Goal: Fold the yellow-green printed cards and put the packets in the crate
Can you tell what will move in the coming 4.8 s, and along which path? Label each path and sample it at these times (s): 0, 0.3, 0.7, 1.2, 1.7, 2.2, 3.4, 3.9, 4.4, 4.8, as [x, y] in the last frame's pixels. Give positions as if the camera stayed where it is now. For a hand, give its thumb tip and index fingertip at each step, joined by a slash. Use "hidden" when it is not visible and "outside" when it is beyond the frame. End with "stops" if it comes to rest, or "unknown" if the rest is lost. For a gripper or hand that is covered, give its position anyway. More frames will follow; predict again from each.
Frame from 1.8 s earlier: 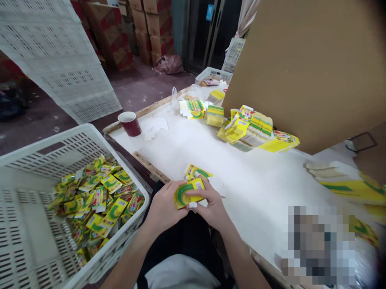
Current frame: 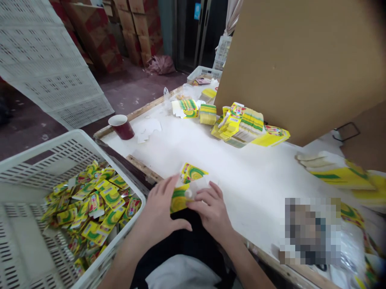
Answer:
yellow-green printed card packet: [183, 197] [190, 204] [187, 200] [183, 198] [182, 198] hidden [116, 194] stops
yellow-green printed card packet: [194, 173] [194, 173] [194, 173] [194, 173] [194, 173] [194, 173] [199, 174] [169, 199] [181, 193] [191, 192]
left hand: [187, 216]/[179, 180] [191, 212]/[189, 186] [186, 211]/[189, 193] [180, 207]/[180, 188] [178, 208]/[184, 190] [120, 196]/[96, 184] [180, 205]/[180, 193] [161, 191]/[176, 187] unknown
right hand: [199, 202]/[187, 204] [199, 196]/[201, 178] [189, 206]/[187, 184] [193, 203]/[189, 185] [187, 208]/[182, 199] [209, 189]/[202, 180] [213, 187]/[210, 180] [182, 222]/[184, 212] [187, 213]/[187, 200] [210, 193]/[201, 188]

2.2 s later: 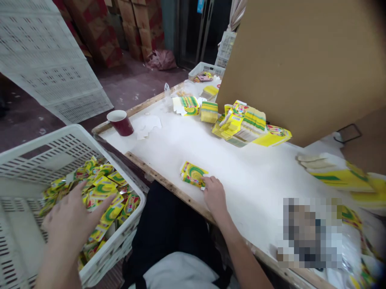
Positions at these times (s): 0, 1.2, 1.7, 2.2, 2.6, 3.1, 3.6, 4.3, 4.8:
yellow-green printed card packet: [194, 174] [200, 173] [169, 199] [182, 193] [193, 192] [189, 205] [189, 203] [189, 201] [129, 181]
left hand: [118, 193]/[95, 181] [180, 204]/[180, 192] [160, 190]/[176, 185] unknown
right hand: [209, 188]/[202, 178] [212, 186]/[210, 179] [181, 221]/[184, 211] [187, 212]/[187, 199] [211, 192]/[201, 187] [202, 199]/[199, 179] [188, 210]/[186, 184] [193, 211]/[187, 199] [206, 184]/[206, 170]

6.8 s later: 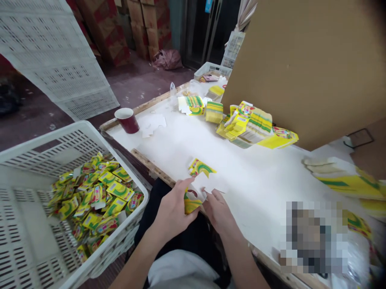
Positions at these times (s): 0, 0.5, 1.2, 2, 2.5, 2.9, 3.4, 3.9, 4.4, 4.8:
yellow-green printed card packet: [194, 198] [197, 197] [192, 195] [166, 187] [90, 203] stops
yellow-green printed card packet: [201, 169] [201, 169] [201, 169] [201, 169] [202, 174] [165, 189] [191, 191] [191, 201] [196, 199] [197, 199]
left hand: [195, 205]/[195, 183] [198, 210]/[194, 188] [190, 202]/[187, 184] [164, 196]/[159, 180] [176, 195]/[169, 177] [172, 184]/[176, 177] [185, 190]/[188, 188] [192, 209]/[192, 182] [194, 210]/[195, 192] [195, 210]/[195, 190]
right hand: [203, 187]/[195, 180] [206, 192]/[194, 179] [199, 197]/[191, 183] [199, 192]/[202, 171] [209, 186]/[213, 174] [173, 232]/[178, 196] [194, 200]/[195, 196] [200, 200]/[204, 183] [205, 188]/[191, 177] [194, 201]/[195, 178]

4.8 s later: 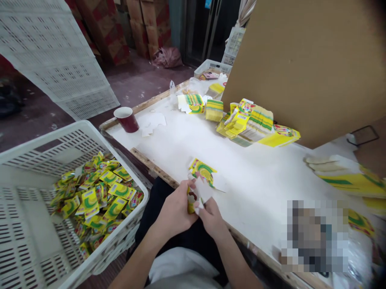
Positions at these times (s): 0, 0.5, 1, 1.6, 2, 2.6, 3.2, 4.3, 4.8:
yellow-green printed card packet: [195, 197] [185, 194] [188, 193] [184, 194] [151, 185] [108, 174] stops
yellow-green printed card packet: [203, 171] [203, 171] [203, 171] [203, 171] [203, 171] [199, 175] [175, 189] [187, 200] [188, 201]
left hand: [194, 209]/[194, 188] [183, 202]/[182, 184] [187, 202]/[188, 184] [181, 204]/[181, 184] [146, 185]/[140, 176] [180, 198]/[176, 184] [166, 189]/[177, 180] [196, 209]/[191, 180] [186, 210]/[191, 189]
right hand: [193, 200]/[193, 176] [194, 200]/[191, 184] [190, 203]/[188, 181] [185, 203]/[192, 174] [217, 187]/[211, 174] [211, 188]/[212, 178] [181, 207]/[187, 192] [201, 189]/[186, 181] [191, 194]/[192, 174]

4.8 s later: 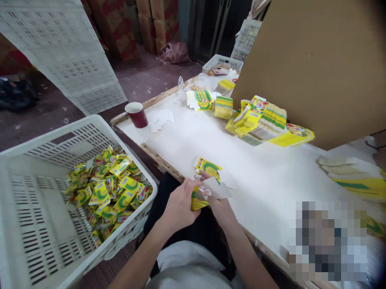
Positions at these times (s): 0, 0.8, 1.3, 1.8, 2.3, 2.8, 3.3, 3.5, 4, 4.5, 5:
yellow-green printed card packet: [201, 197] [199, 194] [117, 174] [102, 195] stops
yellow-green printed card packet: [207, 169] [207, 169] [207, 169] [208, 169] [186, 185] [188, 185] [185, 187] [189, 186] [205, 172] [205, 190] [208, 194]
left hand: [196, 205]/[201, 186] [197, 203]/[199, 185] [144, 175]/[113, 160] [196, 194]/[188, 174] [172, 181]/[189, 174] [179, 181]/[186, 169] [172, 172]/[183, 172] [182, 178]/[187, 172] [197, 185]/[182, 162] [208, 201]/[200, 181] [213, 206]/[206, 177]
right hand: [201, 190]/[202, 171] [206, 203]/[196, 195] [219, 182]/[219, 168] [217, 182]/[222, 171] [193, 200]/[200, 187] [197, 200]/[204, 182] [190, 216]/[196, 179] [191, 203]/[193, 184] [220, 182]/[211, 175] [223, 184]/[231, 163] [213, 189]/[212, 169]

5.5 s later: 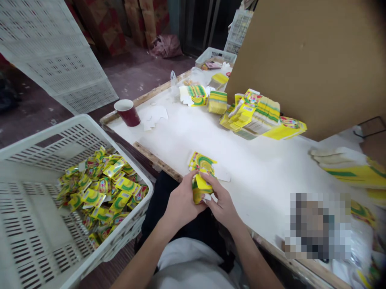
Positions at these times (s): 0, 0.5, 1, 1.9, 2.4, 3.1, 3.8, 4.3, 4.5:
yellow-green printed card packet: [201, 188] [203, 186] [202, 186] [199, 187] [201, 189] [206, 197] [198, 191] stops
left hand: [204, 200]/[199, 173] [206, 200]/[200, 177] [202, 199]/[198, 177] [197, 198]/[194, 180] [197, 198]/[196, 182] [208, 210]/[203, 190] [195, 204]/[197, 183] [196, 204]/[198, 183] [195, 201]/[196, 182]
right hand: [203, 195]/[199, 178] [204, 193]/[205, 171] [208, 191]/[204, 179] [207, 189]/[200, 178] [205, 192]/[202, 183] [215, 189]/[208, 184] [208, 198]/[200, 193] [210, 198]/[200, 194] [206, 198]/[197, 190]

